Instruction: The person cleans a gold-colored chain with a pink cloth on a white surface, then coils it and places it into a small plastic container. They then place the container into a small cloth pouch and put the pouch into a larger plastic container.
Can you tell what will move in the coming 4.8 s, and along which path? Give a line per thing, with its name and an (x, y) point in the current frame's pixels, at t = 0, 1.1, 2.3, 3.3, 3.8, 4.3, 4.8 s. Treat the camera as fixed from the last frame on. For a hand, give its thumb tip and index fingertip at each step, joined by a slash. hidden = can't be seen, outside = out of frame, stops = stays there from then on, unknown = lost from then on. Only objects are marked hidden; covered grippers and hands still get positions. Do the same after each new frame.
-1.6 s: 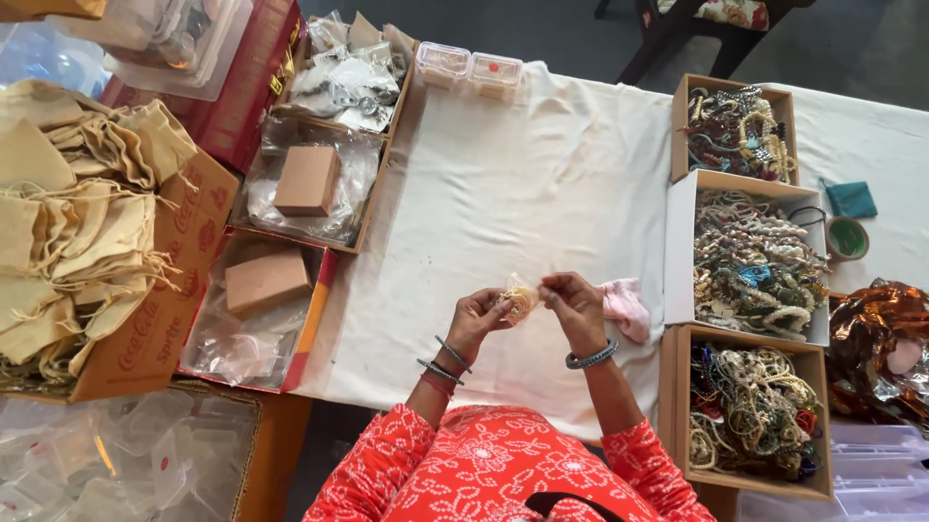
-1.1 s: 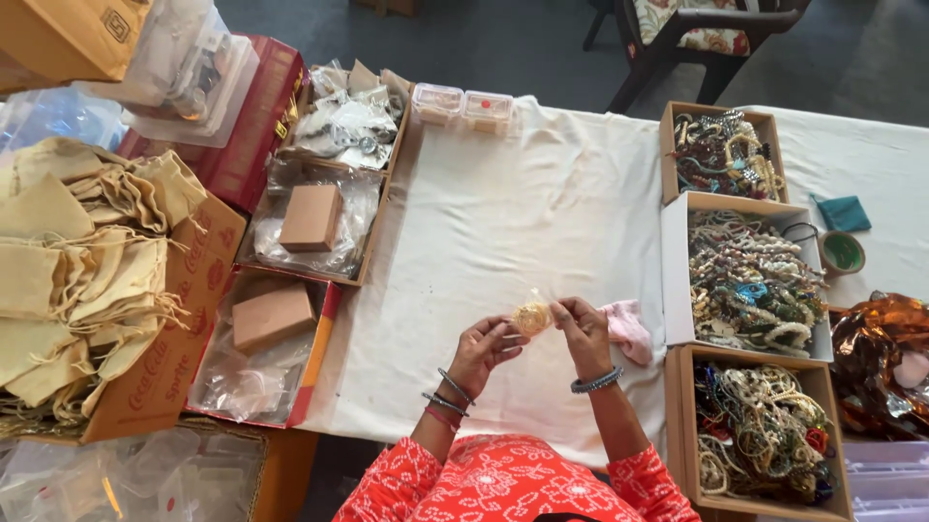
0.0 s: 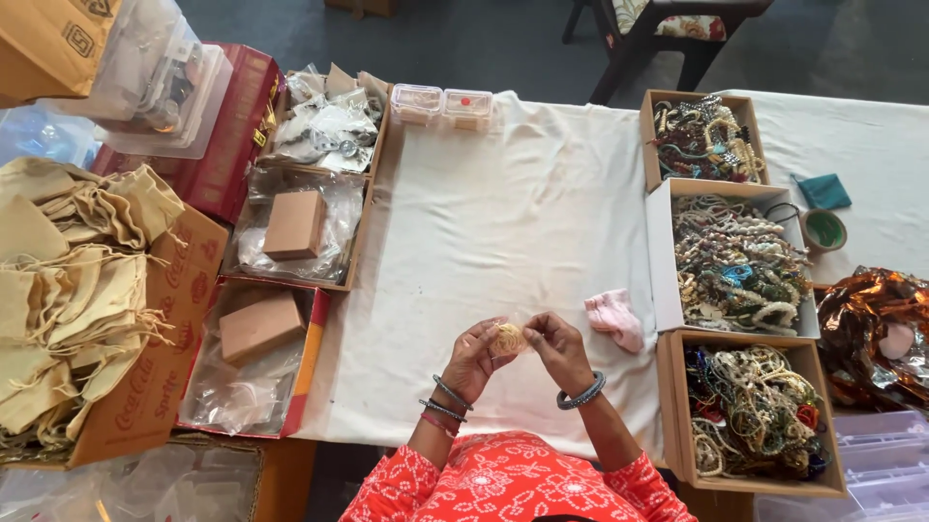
gold chain in small clear plastic bag: (508, 338) (503, 331) (498, 322) (494, 333) stops
left hand: (491, 327)/(504, 317) (492, 321)/(497, 317) (503, 331)/(502, 334) (501, 337)/(501, 344) (510, 352)/(491, 303) (503, 339)/(508, 336) (501, 332)/(508, 330)
right hand: (527, 331)/(526, 330) (521, 330)/(525, 330) (508, 341)/(504, 332) (514, 336)/(515, 335) (516, 337)/(515, 327) (505, 341)/(508, 330) (502, 338)/(500, 323)

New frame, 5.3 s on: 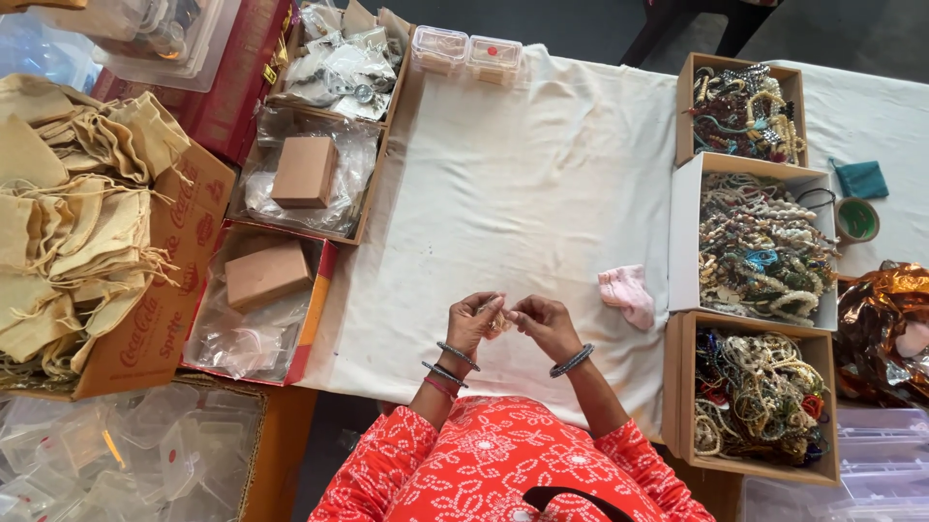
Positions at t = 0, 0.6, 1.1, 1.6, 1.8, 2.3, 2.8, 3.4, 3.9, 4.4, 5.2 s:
gold chain in small clear plastic bag: (499, 318) (503, 259) (497, 242) stops
small beige drawstring pouch: hidden hidden hidden hidden hidden hidden hidden (39, 252) (402, 281) (433, 312) (432, 325)
left hand: (499, 300)/(504, 297) (438, 313)/(442, 308) (368, 363)/(372, 356) (353, 363)/(358, 357) (311, 358)/(316, 351) (200, 364)/(223, 372) (83, 222)/(41, 218) (36, 244)/(44, 253) (396, 293)/(393, 291) (425, 322)/(434, 279) (448, 343)/(439, 315)
right hand: (510, 313)/(511, 315) (516, 257)/(515, 257) (521, 253)/(527, 226) (532, 261)/(553, 234) (535, 280)/(550, 259) (544, 277)/(553, 267) (542, 280)/(553, 272) (528, 292)/(539, 273) (415, 319)/(399, 289) (450, 330)/(445, 318) (519, 265)/(523, 249)

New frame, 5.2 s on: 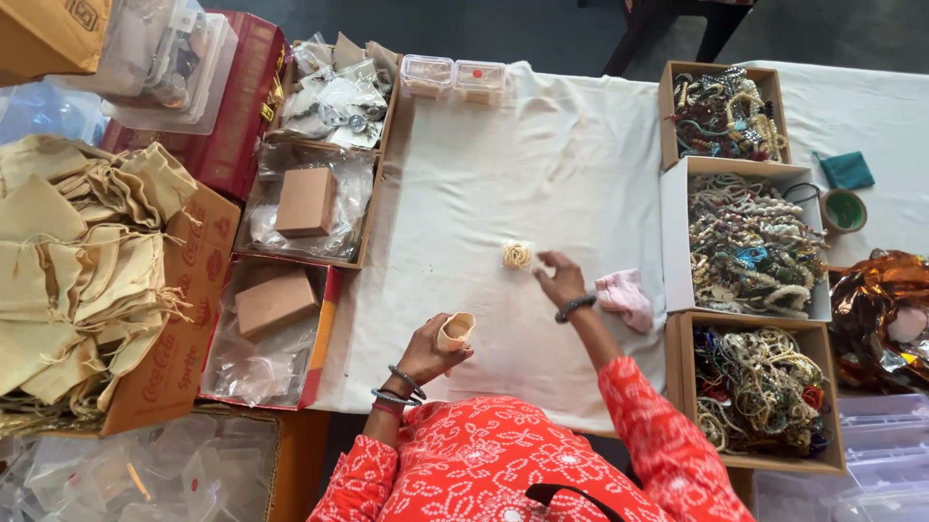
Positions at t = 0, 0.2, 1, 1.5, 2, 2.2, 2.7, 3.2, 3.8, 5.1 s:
gold chain in small clear plastic bag: (517, 257) (519, 255) (490, 306) (495, 330) (494, 324) (497, 322) hidden hidden hidden hidden
small beige drawstring pouch: (454, 334) (451, 336) (479, 320) (494, 325) (493, 322) (495, 322) (493, 301) (479, 314) (485, 307) (497, 322)
left hand: (471, 350)/(461, 323) (471, 355)/(459, 325) (490, 338)/(471, 306) (503, 341)/(489, 311) (500, 339)/(484, 306) (503, 341)/(488, 303) (497, 318)/(490, 321) (493, 323)/(488, 328) (475, 318)/(472, 321) (483, 312)/(487, 309)
right hand: (532, 270)/(535, 255) (531, 260)/(537, 234) (504, 317)/(513, 281) (502, 328)/(499, 310) (497, 328)/(507, 314) (507, 327)/(506, 312) (504, 317)/(504, 309) (502, 327)/(499, 319) (488, 325)/(498, 326) (512, 326)/(513, 299)

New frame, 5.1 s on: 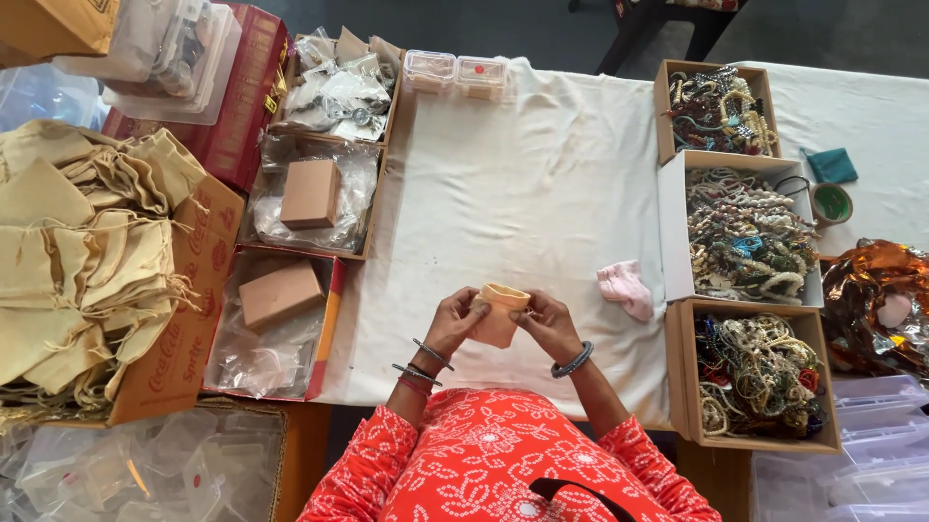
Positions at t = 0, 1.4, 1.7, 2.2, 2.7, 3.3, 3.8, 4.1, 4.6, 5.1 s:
small beige drawstring pouch: (498, 315) (541, 244) stops
clear plastic box with red sticker: (202, 483) (185, 496) (208, 475) (343, 369) (514, 265) (495, 257) (496, 244) (489, 245) (491, 246) (498, 251)
pink cloth: (626, 289) (626, 289) (626, 289) (626, 289) (625, 281) (487, 262) (480, 246) (514, 242) (511, 253) (580, 290)
left hand: (487, 303)/(490, 301) (233, 470)/(226, 473) (263, 457)/(210, 487) (341, 417)/(324, 354) (496, 294)/(472, 240) (485, 293)/(469, 250) (482, 290)/(470, 247) (487, 289)/(469, 245) (485, 287)/(469, 244) (485, 291)/(482, 246)
right hand: (515, 317)/(516, 290) (540, 282)/(555, 266) (530, 305)/(532, 285) (569, 312)/(583, 291) (622, 298)/(618, 277) (488, 276)/(483, 257) (486, 262)/(479, 247) (514, 262)/(506, 246) (520, 274)/(510, 254) (579, 316)/(581, 296)

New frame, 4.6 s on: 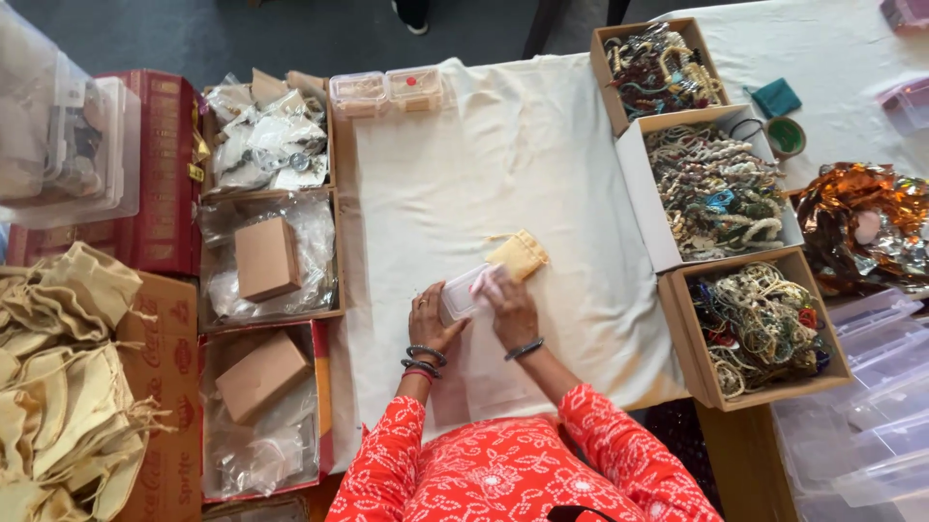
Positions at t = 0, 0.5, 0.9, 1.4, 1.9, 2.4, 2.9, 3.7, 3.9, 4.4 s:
clear plastic box with red sticker: (469, 291) (474, 295) (492, 302) (484, 315) (470, 301) (496, 303) (491, 303) (476, 293) (467, 286) (462, 271)
pink cloth: (489, 284) (567, 302) (582, 310) (582, 310) (569, 305) (467, 302) (469, 288) (485, 298) (514, 287) (481, 281)
left hand: (469, 319)/(442, 279) (470, 323)/(457, 279) (494, 322)/(480, 291) (433, 288)/(459, 295) (427, 287)/(442, 272) (446, 288)/(467, 270) (451, 292)/(466, 279) (457, 290)/(466, 279) (441, 276)/(441, 256) (452, 273)/(466, 259)
right hand: (502, 299)/(487, 281) (571, 325)/(568, 304) (510, 298)/(517, 279) (511, 318)/(502, 281) (565, 316)/(569, 294) (458, 325)/(456, 295) (464, 301)/(457, 277) (468, 323)/(464, 300) (503, 292)/(505, 272) (479, 302)/(470, 290)

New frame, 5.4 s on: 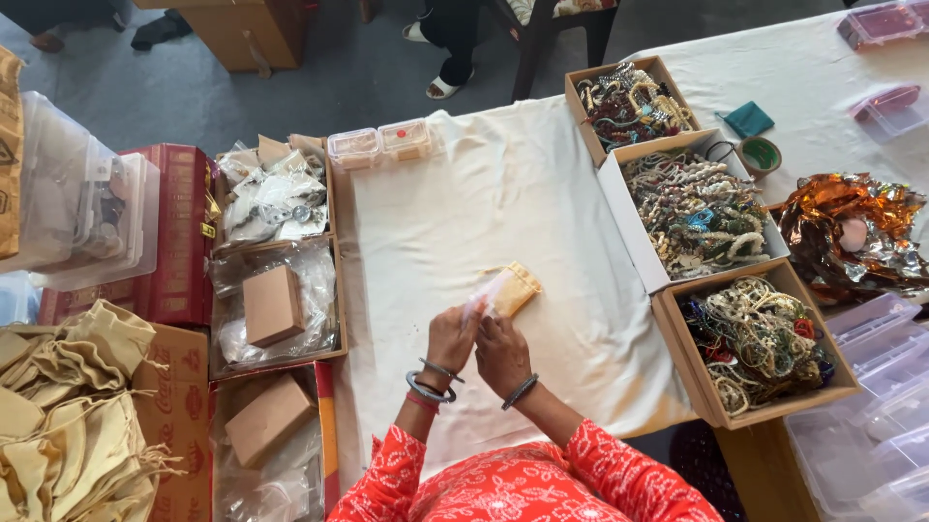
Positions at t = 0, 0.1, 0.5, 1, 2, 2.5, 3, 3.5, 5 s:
clear plastic box with red sticker: (486, 294) (489, 301) (468, 303) (463, 295) (456, 319) (463, 305) (463, 306) (514, 318) (477, 320)
pink cloth: (489, 307) (492, 305) (481, 325) (477, 307) (513, 324) (507, 328) (524, 344) (525, 327) (534, 321)
left hand: (478, 305)/(479, 308) (485, 310)/(482, 321) (454, 308)/(460, 291) (458, 301)/(466, 287) (423, 300)/(430, 287) (431, 305)/(445, 296) (439, 304)/(456, 294) (493, 299)/(511, 290) (454, 310)/(462, 302)
right hand: (481, 347)/(472, 326) (475, 348)/(472, 330) (483, 319)/(480, 302) (487, 330)/(474, 316) (501, 328)/(494, 316) (497, 335)/(493, 326) (514, 347)/(510, 336) (537, 298)/(516, 283) (530, 323)/(533, 308)

